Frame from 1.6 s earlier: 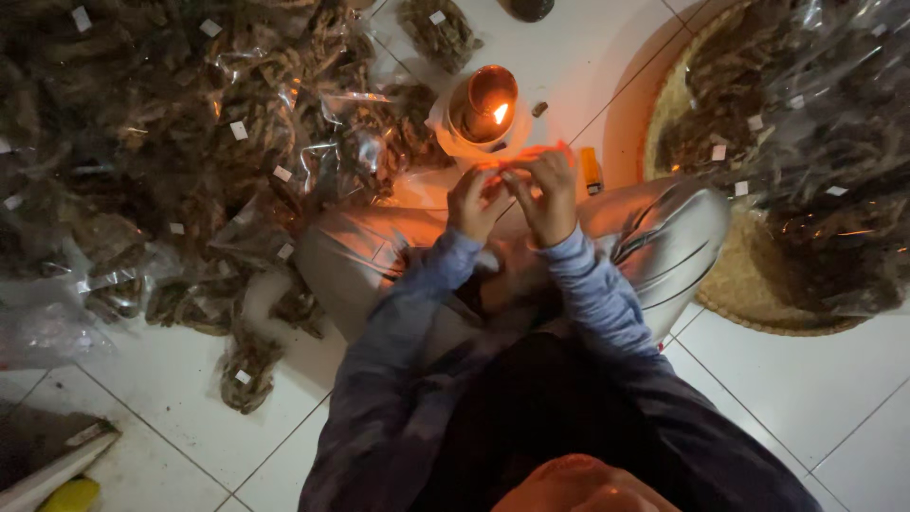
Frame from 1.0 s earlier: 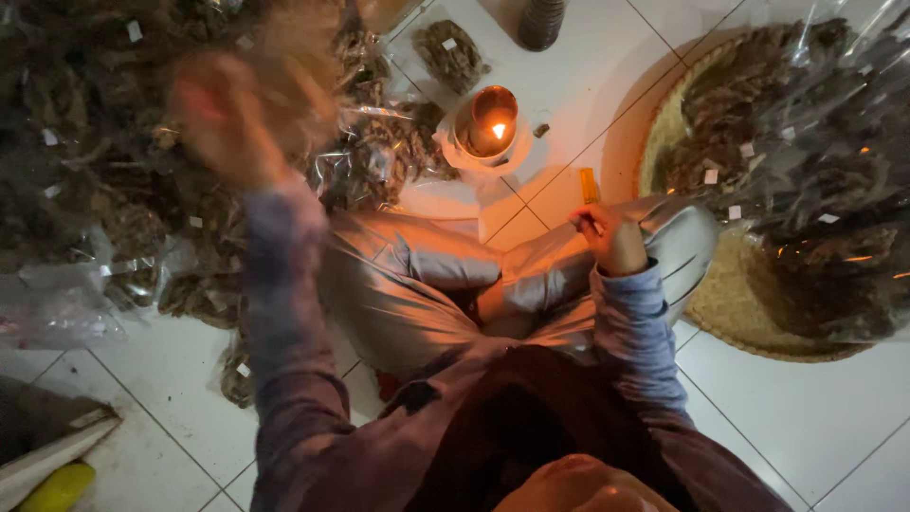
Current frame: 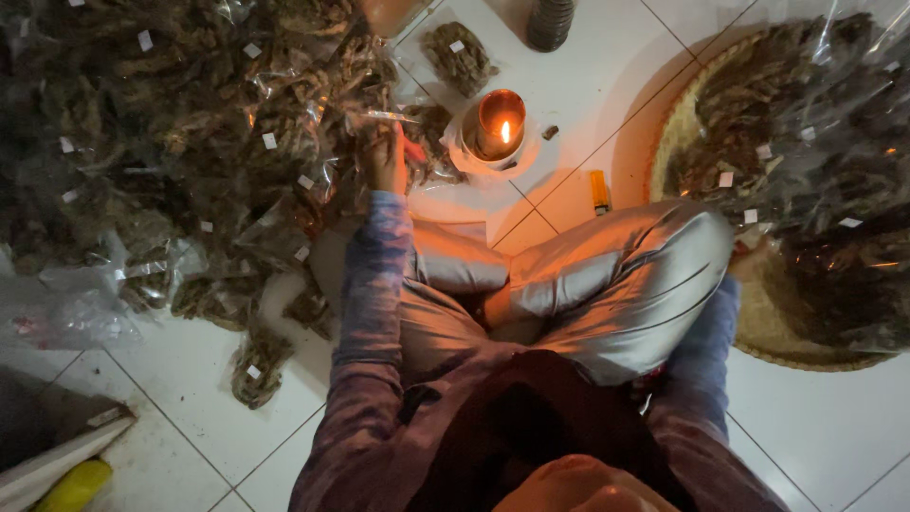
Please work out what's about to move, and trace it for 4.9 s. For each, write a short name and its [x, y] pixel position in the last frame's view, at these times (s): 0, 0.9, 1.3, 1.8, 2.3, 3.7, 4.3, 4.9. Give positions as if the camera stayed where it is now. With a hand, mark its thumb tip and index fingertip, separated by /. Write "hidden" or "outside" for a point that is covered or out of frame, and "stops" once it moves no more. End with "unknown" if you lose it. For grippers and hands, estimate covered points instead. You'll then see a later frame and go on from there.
clear plastic bag of brown dried snacks: [778, 206] [844, 187] [611, 162] [538, 206] [530, 228] [513, 262] [522, 244] [517, 241]
left hand: [400, 124]/[412, 148] [413, 125]/[406, 130] [516, 199]/[506, 158] [526, 207]/[519, 157] [524, 223]/[536, 178] [512, 208]/[532, 209] [523, 192]/[549, 178] [513, 177]/[517, 176]
right hand: [729, 242]/[757, 220] [849, 165]/outside [602, 175]/[639, 130] [537, 180]/[543, 139] [581, 156]/[562, 161] [557, 223]/[544, 185] [556, 180]/[567, 183] [543, 173]/[536, 176]

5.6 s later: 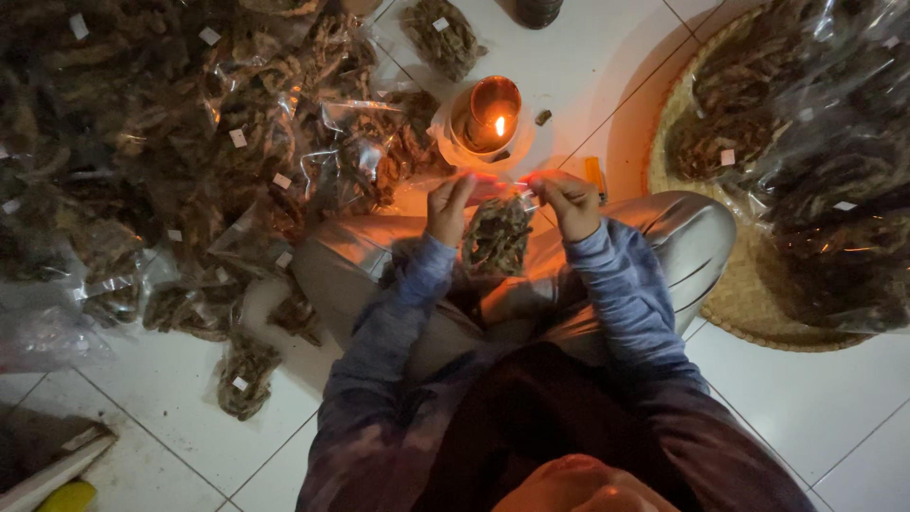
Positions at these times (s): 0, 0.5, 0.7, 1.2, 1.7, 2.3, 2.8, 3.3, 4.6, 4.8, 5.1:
clear plastic bag of brown dried snacks: [499, 233] [499, 236] [500, 240] [495, 243] [497, 237] [499, 237] [504, 232] [502, 233] [499, 228] [505, 214] [502, 206]
left hand: [466, 174]/[484, 177] [477, 179]/[487, 188] [488, 192]/[491, 179] [498, 197]/[480, 176] [482, 193]/[473, 176] [470, 182]/[478, 179] [466, 190]/[477, 187] [475, 186]/[480, 173] [494, 178]/[493, 176] [497, 159]/[494, 159] [495, 151]/[492, 150]
right hand: [548, 180]/[536, 182] [525, 200]/[521, 193] [525, 202]/[525, 201] [535, 186]/[522, 189] [545, 184]/[535, 184] [550, 186]/[540, 184] [554, 184]/[549, 178] [550, 195]/[541, 192] [514, 177]/[514, 173] [517, 157]/[517, 156] [512, 147]/[514, 146]

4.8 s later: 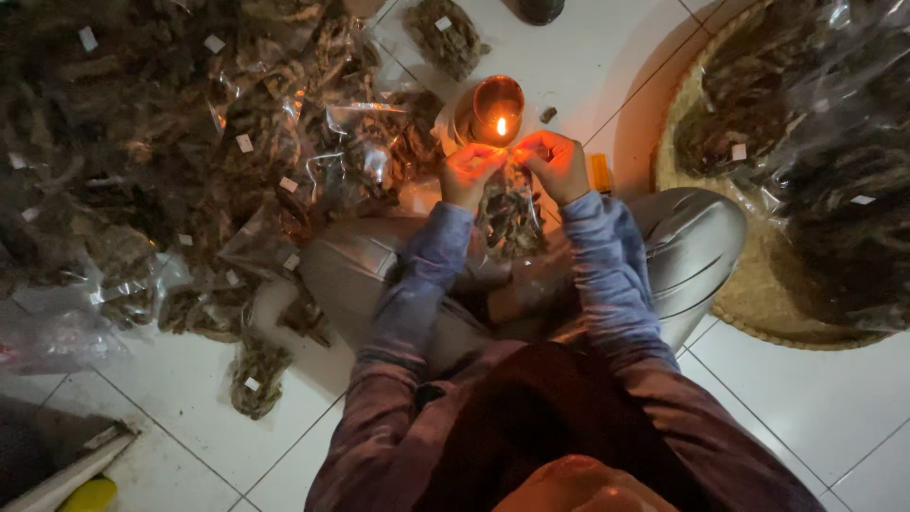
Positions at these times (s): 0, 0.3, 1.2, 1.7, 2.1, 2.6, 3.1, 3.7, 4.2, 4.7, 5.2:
clear plastic bag of brown dried snacks: [509, 210] [506, 202] [504, 202] [502, 200] [501, 198] [497, 198] [494, 199] [493, 203] [493, 204] [495, 206] [508, 204]
left hand: [500, 156]/[498, 156] [498, 148]/[496, 147] [496, 146]/[494, 146] [490, 147]/[488, 147] [485, 149]/[485, 148] [479, 152]/[479, 153] [472, 159]/[475, 157] [467, 165]/[470, 164] [463, 168]/[466, 168] [460, 167]/[465, 168] [485, 164]/[485, 161]
right hand: [521, 153]/[521, 153] [515, 144]/[518, 143] [513, 140]/[520, 139] [513, 140]/[518, 138] [511, 139]/[516, 136] [508, 140]/[513, 139] [506, 141]/[511, 140] [507, 143]/[507, 143] [507, 144]/[506, 144] [506, 143]/[503, 144] [530, 141]/[538, 126]

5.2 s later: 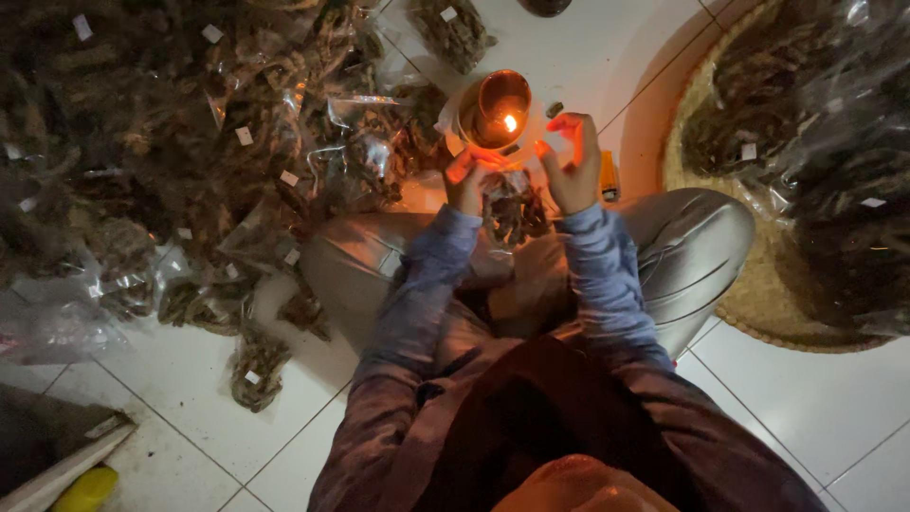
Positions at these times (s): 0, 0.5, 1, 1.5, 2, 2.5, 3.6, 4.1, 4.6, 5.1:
clear plastic bag of brown dried snacks: [513, 206] [521, 208] [521, 198] [523, 183] stops
left hand: [491, 165]/[491, 162] [511, 168]/[505, 165] [500, 156]/[498, 156] [506, 145]/[502, 144] stops
right hand: [539, 146]/[548, 131] [561, 151]/[556, 149] [532, 146]/[529, 147] [539, 132]/[536, 134] [538, 128]/[537, 130] [545, 130]/[542, 132] [553, 134]/[549, 137] [556, 134]/[554, 137] stops

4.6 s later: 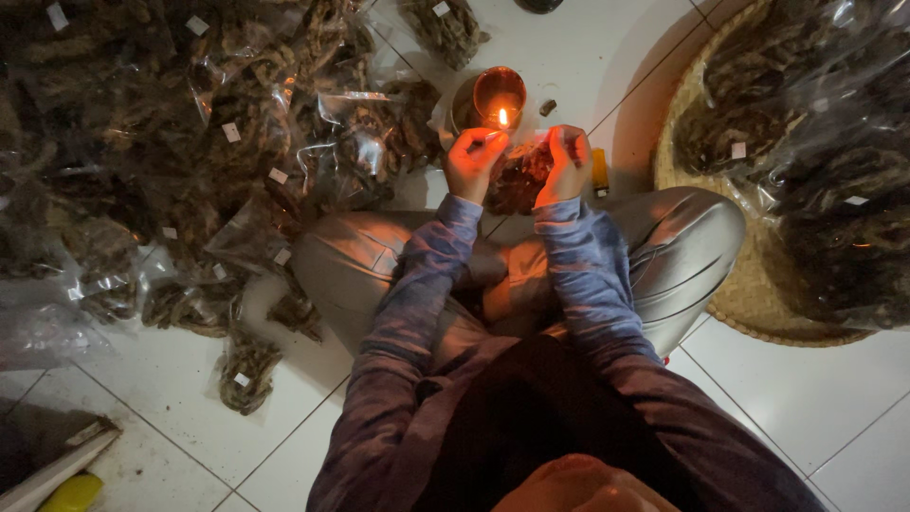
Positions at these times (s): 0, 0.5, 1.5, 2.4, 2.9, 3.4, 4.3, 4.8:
clear plastic bag of brown dried snacks: [520, 172] [521, 172] [522, 170] [528, 173] [501, 191] hidden hidden hidden
clear plastic bag of brown dried snacks: [724, 135] [724, 135] [724, 135] [724, 135] [724, 135] [724, 135] [724, 135] [758, 110]
left hand: [499, 138]/[496, 136] [499, 139]/[494, 134] [498, 139]/[496, 135] [511, 147]/[507, 145] [483, 172]/[476, 168] outside [422, 97]/[419, 92] [431, 98]/[428, 91]
right hand: [558, 127]/[555, 132] [560, 129]/[555, 135] [565, 127]/[561, 131] [586, 129]/[607, 126] [544, 181]/[550, 176] [626, 151]/[632, 149] [778, 143]/[779, 142] [817, 104]/[815, 101]

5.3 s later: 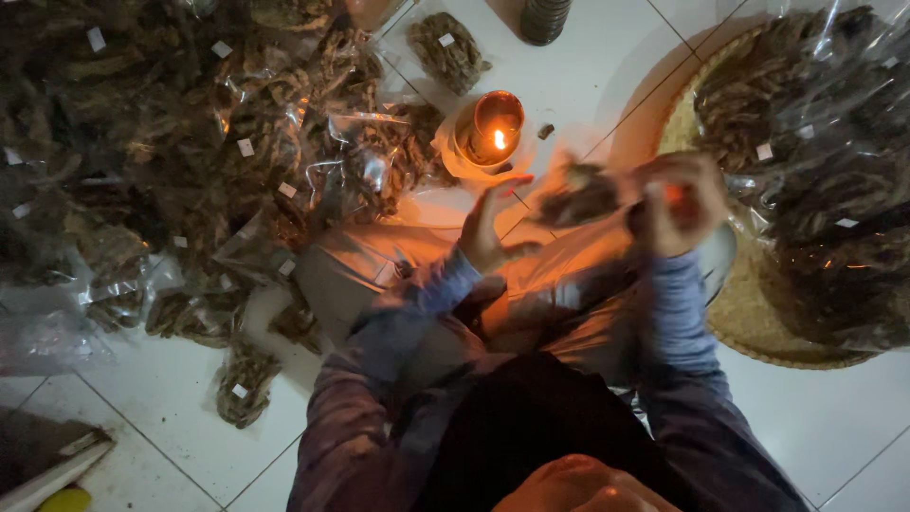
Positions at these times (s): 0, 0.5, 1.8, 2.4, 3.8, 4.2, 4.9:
clear plastic bag of brown dried snacks: [590, 193] [515, 260] [500, 237] [501, 245] [505, 250] [501, 232] [495, 234]
left hand: [541, 244]/[520, 183] [508, 261]/[537, 237] [506, 217]/[509, 197] [515, 236]/[519, 188] [531, 244]/[534, 201] [510, 216]/[511, 183] [497, 192]/[488, 177]
right hand: [651, 178]/[655, 173] [548, 211]/[525, 180] [529, 202]/[525, 183] [550, 175]/[544, 172] [548, 195]/[538, 203] [548, 187]/[543, 172] [524, 200]/[524, 197]

